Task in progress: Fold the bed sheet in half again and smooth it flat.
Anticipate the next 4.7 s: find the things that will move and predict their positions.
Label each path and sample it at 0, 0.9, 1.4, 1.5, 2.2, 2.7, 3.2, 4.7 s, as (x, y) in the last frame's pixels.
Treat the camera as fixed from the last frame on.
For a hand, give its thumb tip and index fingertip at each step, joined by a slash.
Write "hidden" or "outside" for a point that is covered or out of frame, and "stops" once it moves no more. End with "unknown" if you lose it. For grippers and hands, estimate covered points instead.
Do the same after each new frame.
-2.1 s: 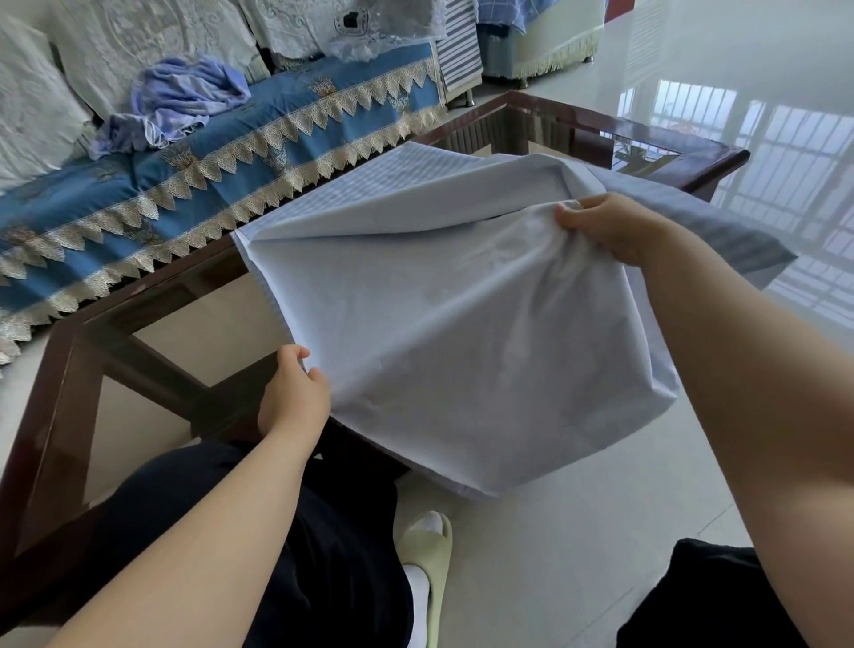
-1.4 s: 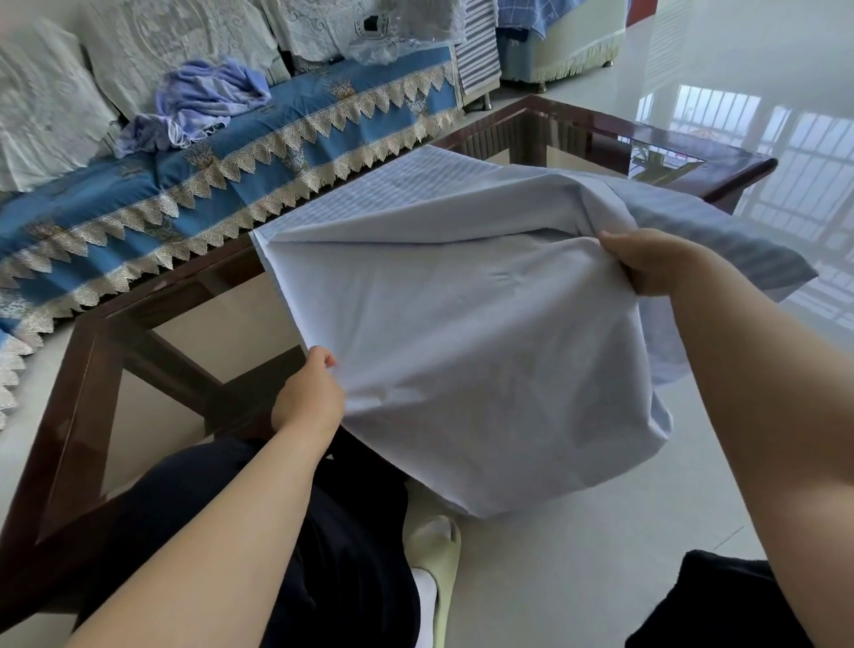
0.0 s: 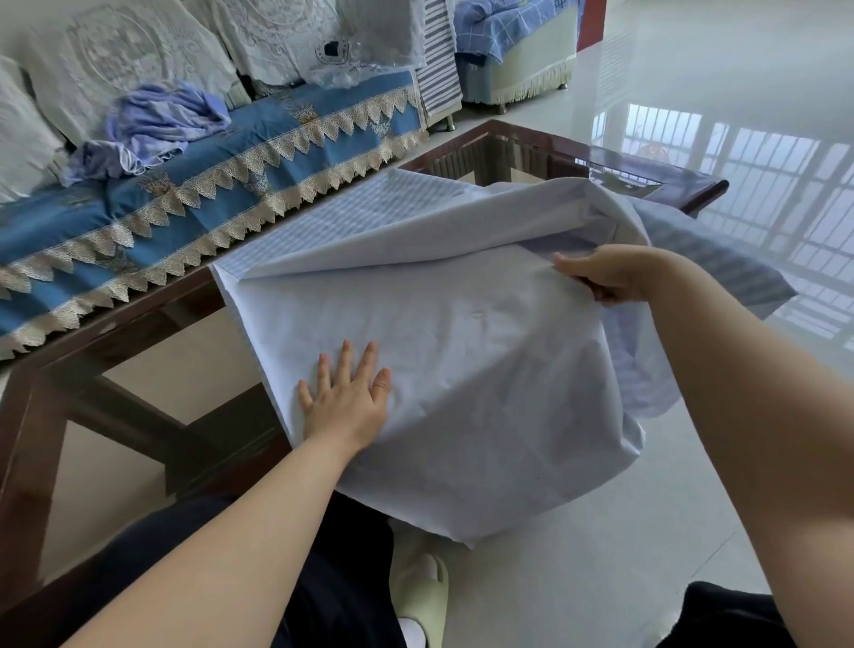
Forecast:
blue checked bed sheet: (460, 341) (466, 338) (465, 320) (479, 310) (509, 340) (514, 331) (536, 347) (429, 339)
left hand: (383, 369)/(371, 339) (389, 360)/(378, 343) (545, 331)/(548, 300) (582, 314)/(589, 289) (608, 291)/(594, 292) (598, 263)/(575, 265) (594, 247)/(593, 233) (339, 236)/(398, 281)
right hand: (550, 259)/(567, 289) (578, 311)/(585, 331) (638, 414)/(629, 451) (672, 422)/(643, 459) (697, 481)/(688, 487) (623, 395)/(624, 392) (737, 422)/(727, 432) (572, 393)/(564, 392)

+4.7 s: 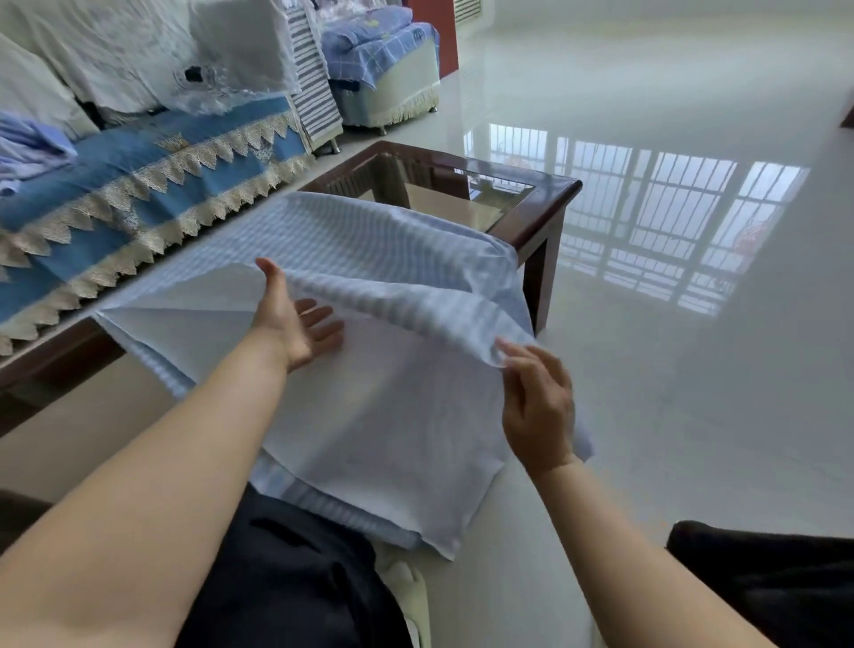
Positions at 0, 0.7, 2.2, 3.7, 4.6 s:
blue checked bed sheet: (374, 341) (355, 372) (322, 365) (348, 367) (379, 375)
left hand: (265, 256)/(328, 294) (211, 368)/(201, 373) (218, 452)/(218, 447) (348, 420)/(332, 379) (348, 503)/(334, 513)
right hand: (507, 361)/(500, 362) (425, 569)/(417, 554) (300, 454)/(303, 413) (470, 275)/(473, 290) (548, 404)/(555, 393)

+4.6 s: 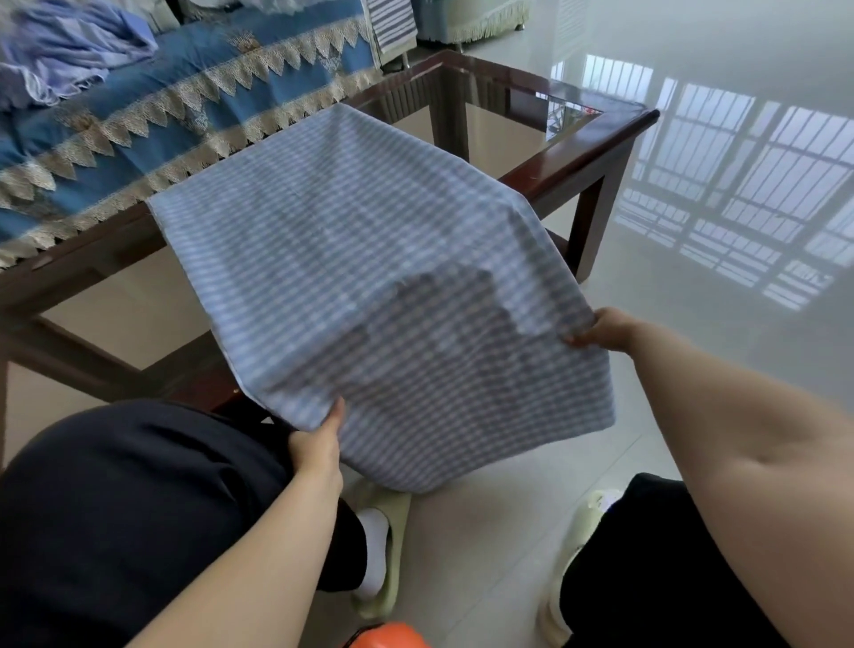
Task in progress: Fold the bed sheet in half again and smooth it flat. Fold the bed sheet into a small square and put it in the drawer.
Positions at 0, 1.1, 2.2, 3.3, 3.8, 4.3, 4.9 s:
blue checked bed sheet: (394, 287) (439, 330) (337, 221) (354, 262) (343, 249) (309, 218) (306, 211)
left hand: (344, 394)/(333, 401) (498, 589)/(509, 584) (362, 279)/(363, 286) (449, 442)/(438, 449) (481, 363)/(514, 387) (485, 232)/(500, 243) (210, 241)/(204, 264)
right hand: (559, 346)/(572, 338) (744, 385)/(757, 399) (513, 213)/(532, 177) (480, 393)/(492, 385) (547, 411)/(555, 409) (552, 229)/(548, 212) (433, 190)/(462, 176)

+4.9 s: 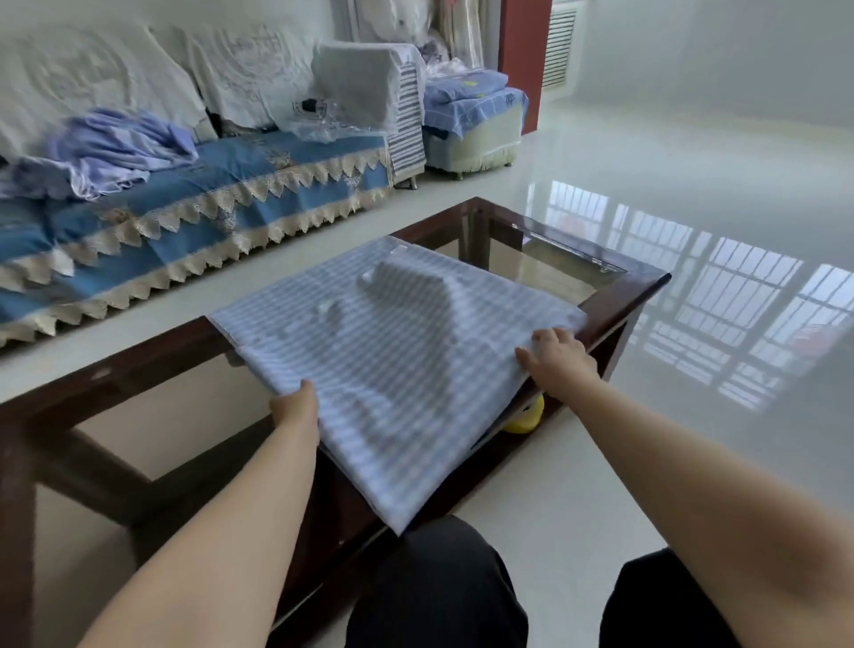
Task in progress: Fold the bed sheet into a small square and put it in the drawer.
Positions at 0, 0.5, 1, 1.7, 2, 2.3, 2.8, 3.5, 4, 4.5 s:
blue checked bed sheet: (400, 354) (402, 360) (416, 360) (419, 370) (421, 362) (444, 423) (396, 398) (383, 386) (387, 388) (391, 458)
left hand: (308, 377)/(290, 394) (366, 442)/(311, 434) (367, 465)/(321, 437) (424, 521)/(426, 444) (404, 526)/(397, 466) (431, 565)/(434, 563) (288, 438)/(285, 422) (299, 434)/(270, 412) (440, 535)/(401, 450) (356, 502)/(365, 504)
right hand: (519, 346)/(537, 331) (542, 310)/(571, 303) (581, 324)/(599, 324) (515, 435)/(480, 390) (537, 405)/(507, 381) (605, 415)/(604, 400) (456, 293)/(457, 272) (463, 372)/(475, 346) (496, 449)/(450, 411) (515, 385)/(520, 392)

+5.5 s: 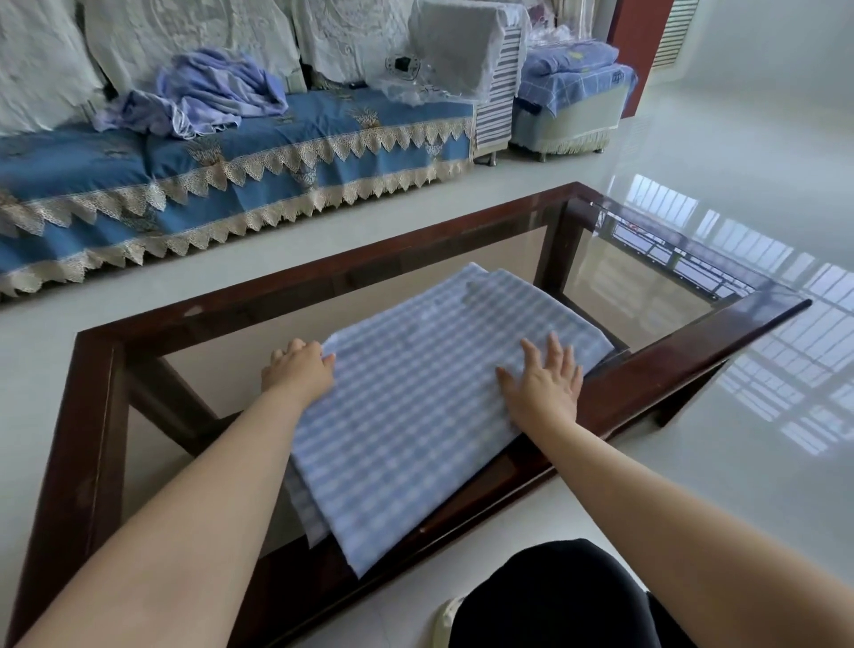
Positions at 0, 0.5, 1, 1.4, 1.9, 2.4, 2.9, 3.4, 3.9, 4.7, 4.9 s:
blue checked bed sheet: (427, 394) (430, 441) (424, 436) (429, 440) (432, 435) (434, 458) (432, 467) (433, 465) (433, 478) (436, 485) (435, 493)
left hand: (329, 351)/(314, 353) (371, 385)/(335, 395) (350, 374)/(333, 378) (354, 395)/(357, 369) (368, 432)/(381, 416) (346, 466)/(370, 436) outside/(408, 535) (408, 604)/(464, 532) outside outside/(502, 612) outside/(504, 635)
right hand: (500, 364)/(525, 338) (500, 392)/(532, 359) (522, 451)/(505, 408) (513, 504)/(501, 436) (518, 519)/(481, 477) (522, 562)/(475, 519) (501, 573)/(477, 484) (505, 601)/(484, 496) outside/(503, 605) outside/(491, 582) outside/(460, 581)

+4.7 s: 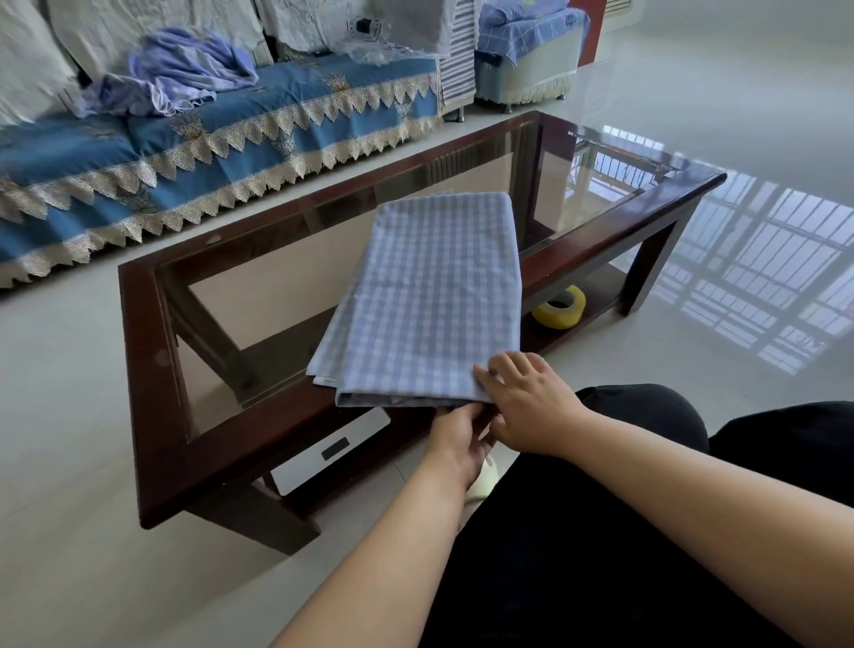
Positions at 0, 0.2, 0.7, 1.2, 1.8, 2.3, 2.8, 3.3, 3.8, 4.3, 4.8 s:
blue checked bed sheet: (430, 297) (429, 298) (434, 287) (432, 287) (436, 293) (434, 287) (432, 288) (432, 266) (434, 253) stops
left hand: (493, 400)/(487, 383) (481, 401)/(488, 385) (372, 361)/(366, 343) (398, 410)/(399, 336) (430, 327)/(432, 296) (431, 324)/(438, 299) (384, 328)/(397, 310) (364, 310)/(342, 321) (365, 282)/(358, 285) (355, 283)/(354, 293) (432, 323)/(431, 274)
right hand: (489, 415)/(477, 359) (475, 411)/(454, 353) (440, 400)/(413, 350) (434, 407)/(426, 354) (514, 359)/(505, 295) (481, 362)/(481, 296) (500, 358)/(478, 345) (508, 298)/(509, 301) (516, 258)/(513, 281) (506, 270)/(507, 247) (483, 256)/(499, 222)

